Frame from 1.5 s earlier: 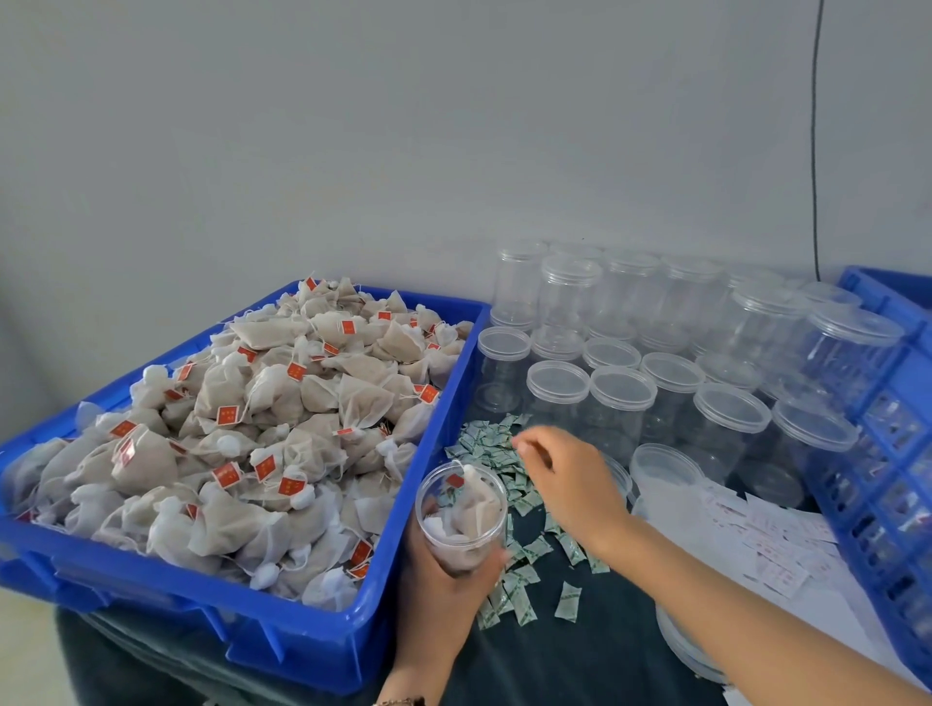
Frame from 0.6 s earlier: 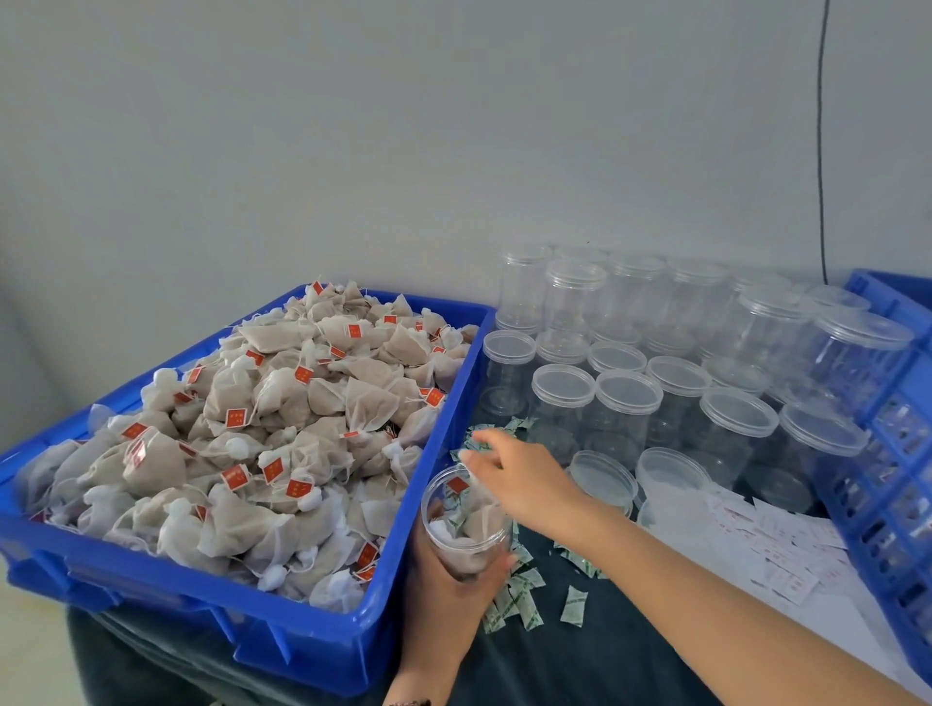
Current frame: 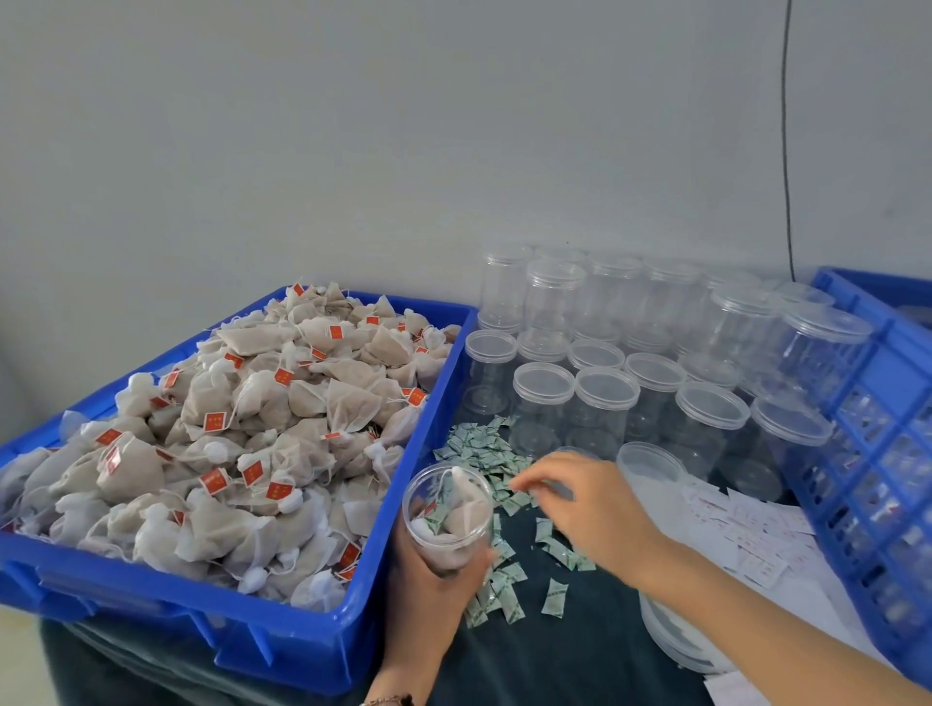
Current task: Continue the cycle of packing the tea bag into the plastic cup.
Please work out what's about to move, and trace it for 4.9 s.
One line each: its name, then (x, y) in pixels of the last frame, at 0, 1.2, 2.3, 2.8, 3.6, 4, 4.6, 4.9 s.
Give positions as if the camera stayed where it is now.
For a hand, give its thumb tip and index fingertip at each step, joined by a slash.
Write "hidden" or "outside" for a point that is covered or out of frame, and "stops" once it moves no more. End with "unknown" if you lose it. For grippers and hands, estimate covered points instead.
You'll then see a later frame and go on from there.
clear plastic jar: (447, 521) (634, 596) (656, 593) hidden outside outside outside outside
small green sachet: (441, 511) (596, 574) hidden hidden hidden hidden hidden hidden
white paper label: hidden (751, 578) (622, 572) outside outside outside hidden hidden
left hand: (499, 554)/(418, 482) (666, 657)/(566, 534) (689, 655)/(592, 527) outside outside outside outside outside/(906, 264)
right hand: (529, 489)/(502, 491) (773, 567)/(774, 587) (790, 556)/(779, 553) outside outside outside outside outside

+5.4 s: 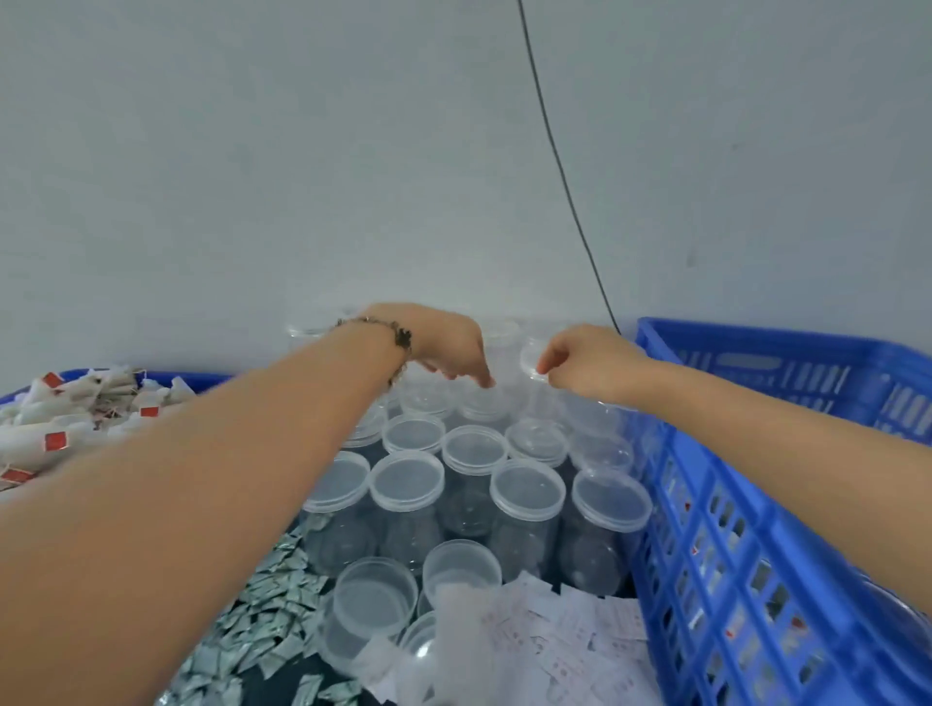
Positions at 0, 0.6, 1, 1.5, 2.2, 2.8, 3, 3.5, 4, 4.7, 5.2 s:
clear plastic jar: (542, 390) (536, 384) (386, 502) outside outside outside outside outside outside outside outside
clear plastic lid: (545, 357) (539, 357) (364, 455) outside outside outside outside (307, 661) outside outside outside
left hand: (495, 381)/(477, 369) (553, 393)/(518, 366) (418, 519)/(337, 428) outside outside outside outside outside outside/(48, 698) outside/(21, 703) unknown
right hand: (559, 372)/(545, 380) (547, 373)/(556, 381) (317, 484)/(377, 426) outside/(249, 678) outside outside/(230, 679) outside (325, 686)/(367, 567) outside outside outside

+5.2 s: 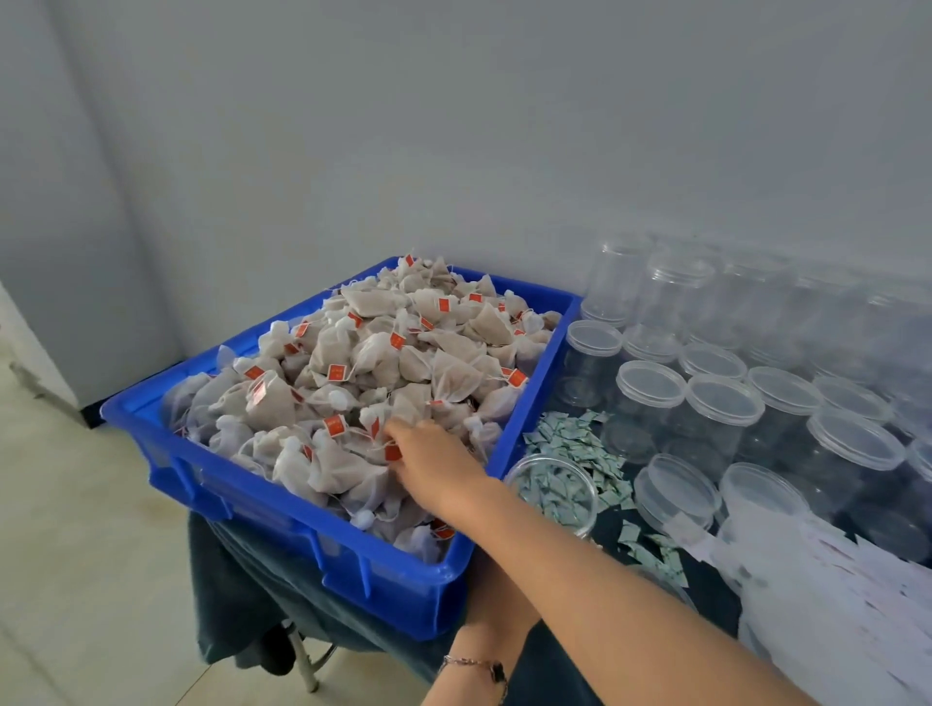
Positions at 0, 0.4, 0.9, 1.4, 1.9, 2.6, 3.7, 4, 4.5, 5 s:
tea bag with red tag: (396, 441) (446, 411) (554, 551) hidden hidden hidden hidden hidden hidden hidden
tea bag with red tag: hidden hidden (453, 451) (499, 432) (547, 537) hidden hidden hidden hidden hidden
tea bag with red tag: hidden hidden hidden hidden hidden (546, 415) (543, 530) hidden hidden hidden
tea bag with red tag: hidden hidden hidden hidden hidden hidden (554, 424) (568, 505) (563, 522) hidden
tea bag with red tag: hidden hidden hidden hidden hidden hidden hidden (457, 377) (445, 376) (564, 453)
right hand: (391, 457)/(382, 436) (462, 402)/(462, 403) (461, 441)/(458, 450) (483, 410)/(495, 407) (477, 420)/(478, 428) (527, 386)/(521, 388) (549, 376)/(549, 378) (508, 411)/(507, 418) (456, 383)/(449, 388) (555, 381)/(554, 379)

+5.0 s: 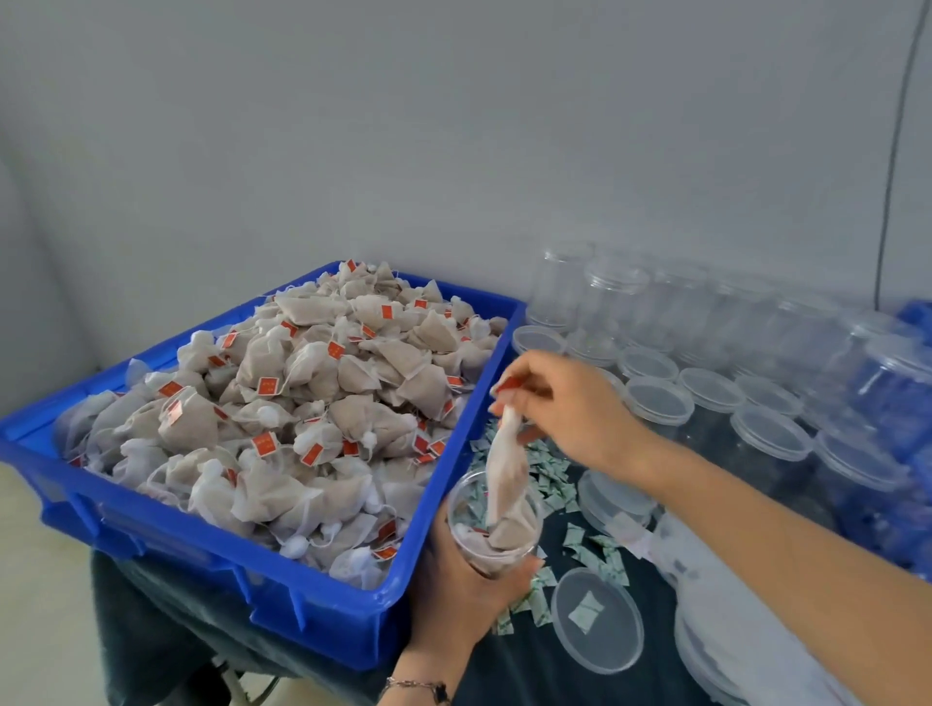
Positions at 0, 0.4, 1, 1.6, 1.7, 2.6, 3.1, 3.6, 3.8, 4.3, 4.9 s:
clear plastic jar: (495, 527) (481, 520) (491, 523) (488, 521) (492, 513) (790, 580) (779, 570) (769, 569) (766, 562) (786, 572) outside
tea bag with red tag: (505, 466) (503, 495) (501, 533) (496, 536) (502, 525) (810, 593) (799, 581) hidden hidden hidden hidden
small green sachet: hidden hidden (571, 539) (511, 509) hidden hidden hidden hidden hidden hidden hidden
white paper label: hidden hidden hidden hidden hidden hidden (836, 571) (827, 555) (796, 553) (789, 573) outside
left hand: (539, 560)/(459, 486) (527, 566)/(471, 497) (541, 572)/(462, 486) (539, 558)/(463, 484) (555, 549)/(468, 483) (878, 656)/(737, 518) (866, 646)/(732, 509) (848, 638)/(714, 502) (840, 628)/(715, 497) (881, 646)/(740, 507) outside
right hand: (497, 391)/(495, 390) (454, 535)/(517, 540) (578, 545)/(572, 534) (522, 512)/(511, 506) (596, 490)/(583, 488) (783, 616)/(788, 616) (855, 576)/(865, 597) (840, 544)/(865, 557) (824, 535)/(820, 542) (822, 554)/(802, 512) outside

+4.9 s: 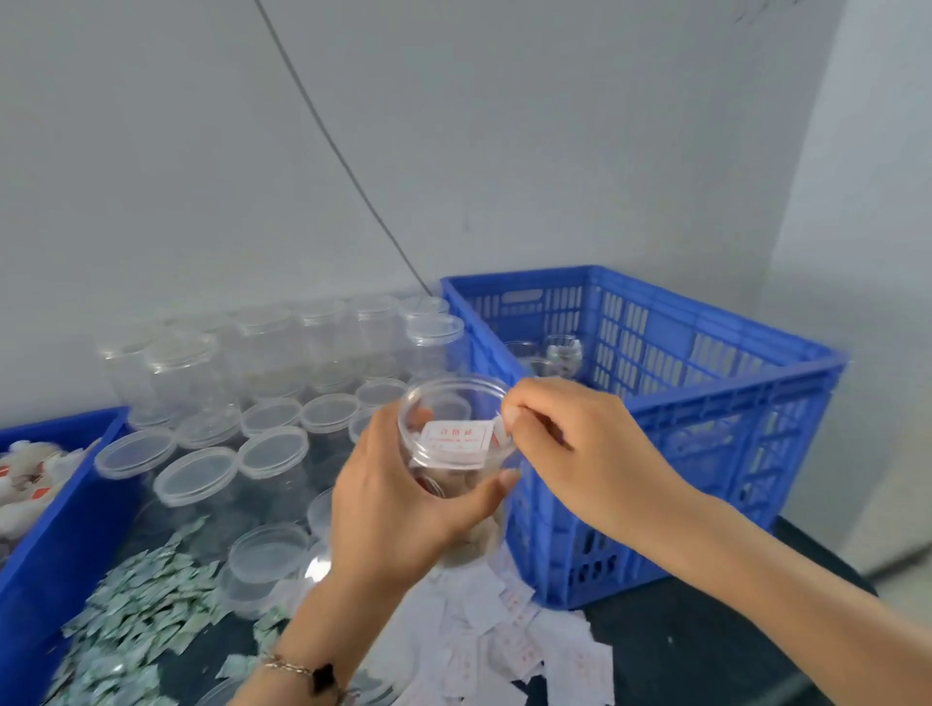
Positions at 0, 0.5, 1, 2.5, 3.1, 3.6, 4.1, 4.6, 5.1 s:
clear plastic jar: (457, 463) (634, 204) (622, 320) (571, 355) hidden hidden hidden hidden hidden
clear plastic jar: (437, 358) (437, 358) (437, 358) (437, 358) (426, 353) (305, 439) (238, 546) (242, 632) (246, 643)
clear plastic lid: (435, 329) (435, 329) (435, 329) (435, 329) (419, 323) (294, 388) (228, 495) (217, 606) (228, 615)
white paper label: (454, 443) (613, 169) (619, 308) hidden hidden hidden hidden hidden hidden
left hand: (521, 478)/(448, 404) (680, 201)/(615, 161) (600, 308)/(592, 299) (401, 356)/(382, 331) (449, 357)/(399, 336) (348, 459)/(278, 407) (287, 571)/(211, 494) (283, 661)/(221, 558) (286, 673)/(230, 577)
right hand: (514, 399)/(515, 434) (671, 125)/(669, 175) (607, 292)/(635, 293) (425, 305)/(416, 280) (384, 323)/(411, 323) (232, 416)/(307, 369) (165, 541)/(234, 465) (235, 647)/(138, 614) (258, 661)/(177, 613)

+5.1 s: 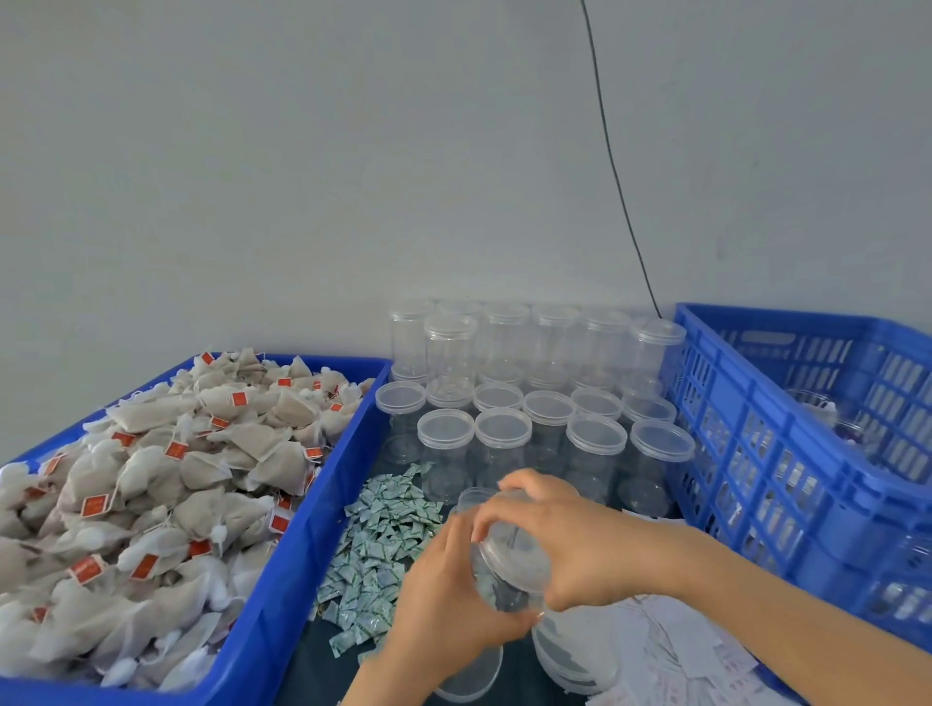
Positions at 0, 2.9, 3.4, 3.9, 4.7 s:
clear plastic jar: (510, 579) (362, 521) (368, 515) (375, 508) (365, 528)
tea bag with red tag: hidden (332, 446) (352, 489) (374, 535) hidden
tea bag with red tag: hidden hidden (294, 402) (322, 391) (364, 555)
left hand: (547, 619)/(509, 520) (406, 526)/(312, 504) unknown
right hand: (531, 599)/(477, 532) (328, 464)/(326, 441) (284, 407)/(301, 368) (321, 379)/(317, 371) (305, 418)/(307, 421)

